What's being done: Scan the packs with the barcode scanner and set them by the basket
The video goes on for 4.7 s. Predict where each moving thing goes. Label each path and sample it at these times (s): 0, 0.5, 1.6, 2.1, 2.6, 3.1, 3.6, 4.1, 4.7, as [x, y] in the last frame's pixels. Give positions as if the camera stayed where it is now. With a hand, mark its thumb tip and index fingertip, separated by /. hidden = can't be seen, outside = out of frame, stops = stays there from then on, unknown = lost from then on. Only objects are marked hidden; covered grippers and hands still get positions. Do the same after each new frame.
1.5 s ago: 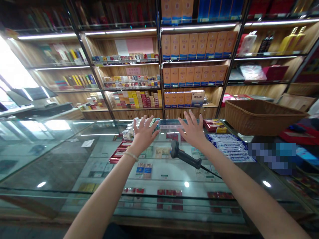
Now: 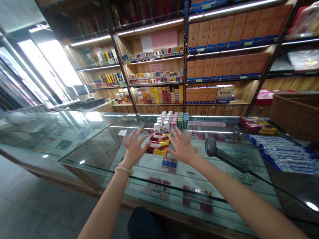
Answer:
red and yellow snack pack: [157, 149] [157, 149] [157, 150] [159, 148] [181, 135] [204, 128] [212, 127] [210, 126] [207, 126]
left hand: [149, 142]/[148, 136] [150, 146]/[148, 139] [151, 155]/[150, 144] [152, 156]/[152, 143] [173, 142]/[170, 130] [194, 135]/[192, 122] [202, 133]/[201, 120] unknown
right hand: [165, 148]/[169, 136] [164, 150]/[168, 139] [166, 158]/[169, 145] [169, 155]/[170, 141] [192, 141]/[192, 129] [214, 135]/[216, 123] [223, 133]/[224, 121] [213, 151]/[220, 134] [219, 135]/[223, 118]

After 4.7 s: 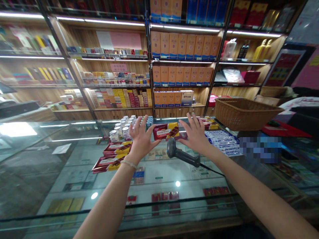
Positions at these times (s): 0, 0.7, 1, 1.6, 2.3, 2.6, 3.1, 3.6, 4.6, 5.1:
red and yellow snack pack: [166, 131] [168, 133] [166, 135] [170, 131] [167, 131] [170, 132] [170, 132] [167, 133] [158, 131] [155, 130]
black handheld barcode scanner: [182, 155] [182, 155] [182, 155] [182, 155] [182, 155] [182, 155] [182, 155] [182, 155] [176, 151] [180, 137]
left hand: [159, 139]/[155, 127] [161, 142]/[157, 128] [163, 143]/[159, 129] [168, 135]/[165, 133] [162, 132]/[162, 135] [160, 131]/[161, 134] [159, 134]/[156, 123] [161, 143]/[161, 128] [152, 139]/[151, 127] [150, 139]/[149, 126]
right hand: [178, 139]/[179, 122] [178, 138]/[178, 124] [171, 143]/[168, 127] [170, 137]/[170, 124] [168, 139]/[167, 124] [178, 138]/[181, 122] [179, 138]/[179, 125] [176, 138]/[175, 125] [174, 159]/[179, 148] [180, 146]/[180, 140]

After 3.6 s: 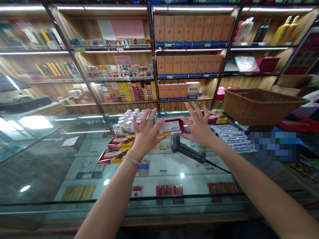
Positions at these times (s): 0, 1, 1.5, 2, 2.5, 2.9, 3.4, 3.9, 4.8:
red and yellow snack pack: [170, 127] [161, 125] [158, 124] [157, 124] [157, 125] [157, 124] [157, 124] [158, 125] [160, 124]
black handheld barcode scanner: [187, 150] [180, 146] [184, 132] [180, 141] [178, 141] [178, 140] [175, 144] [174, 148] [181, 151]
left hand: [164, 137]/[164, 121] [155, 133]/[154, 120] stops
right hand: [180, 132]/[179, 118] [178, 154]/[183, 142] [184, 140]/[184, 135] [179, 152]/[177, 143] [179, 153]/[177, 140] [179, 150]/[179, 140] [178, 152]/[177, 143] [176, 156]/[176, 147] [171, 129]/[167, 115]

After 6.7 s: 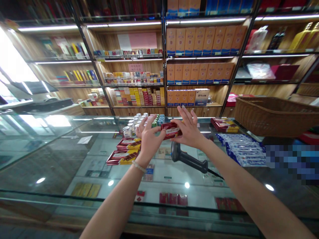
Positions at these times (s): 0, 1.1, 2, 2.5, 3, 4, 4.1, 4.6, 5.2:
red and yellow snack pack: [171, 130] [173, 126] [182, 124] [203, 121] [221, 120] [225, 119] stops
left hand: [163, 129]/[164, 133] [165, 136]/[161, 121] [174, 134]/[170, 121] [194, 130]/[191, 117] [212, 128]/[209, 117] [223, 126]/[217, 119] [223, 126]/[217, 119] [222, 125]/[217, 117] [222, 124]/[218, 115]
right hand: [170, 139]/[172, 122] [179, 132]/[179, 119] [189, 129]/[192, 116] [209, 128]/[210, 114] [226, 127]/[226, 114] [232, 127]/[231, 119] [232, 126]/[230, 119] [231, 125]/[228, 119] [231, 124]/[227, 117]

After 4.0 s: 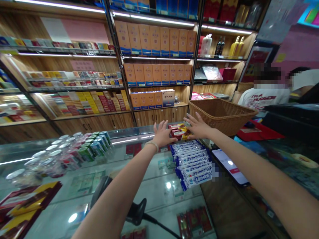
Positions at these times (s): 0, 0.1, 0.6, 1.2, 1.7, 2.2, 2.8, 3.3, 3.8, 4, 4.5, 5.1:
left hand: [177, 140]/[172, 131] [177, 140]/[173, 131] [177, 138]/[173, 129] [177, 137]/[173, 126] [168, 139]/[164, 123] [146, 141]/[141, 124] [97, 171]/[92, 148] [81, 187]/[81, 166] [82, 194]/[83, 171] [82, 195]/[85, 172] [10, 206]/[19, 180] outside
right hand: [188, 137]/[186, 129] [187, 137]/[186, 129] [187, 136]/[184, 128] [186, 135]/[183, 127] [176, 136]/[173, 123] [157, 138]/[155, 123] [118, 165]/[120, 144] [107, 185]/[112, 162] [100, 197]/[106, 173] [96, 201]/[102, 176] [48, 223]/[62, 188] [28, 222]/[46, 189]

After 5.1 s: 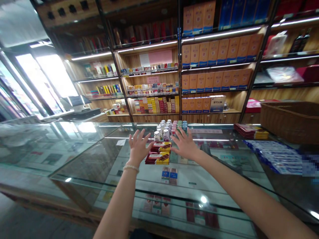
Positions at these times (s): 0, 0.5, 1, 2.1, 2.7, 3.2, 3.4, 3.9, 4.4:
red and yellow snack pack: [160, 147] [160, 147] [161, 146] [189, 130] [207, 128] [208, 129] [207, 131] [208, 135] [204, 134]
left hand: [153, 141]/[151, 134] [155, 149]/[152, 144] [154, 149]/[153, 147] [180, 135]/[175, 131] [198, 133]/[193, 128] [200, 132]/[192, 128] [202, 138]/[195, 123] [203, 142]/[203, 128] [202, 139]/[199, 127]
right hand: [170, 148]/[171, 137] [166, 150]/[169, 141] [165, 151]/[170, 144] [196, 135]/[198, 124] [215, 133]/[217, 123] [216, 136]/[219, 124] [215, 137]/[218, 126] [213, 141]/[213, 128] [211, 143]/[211, 125]

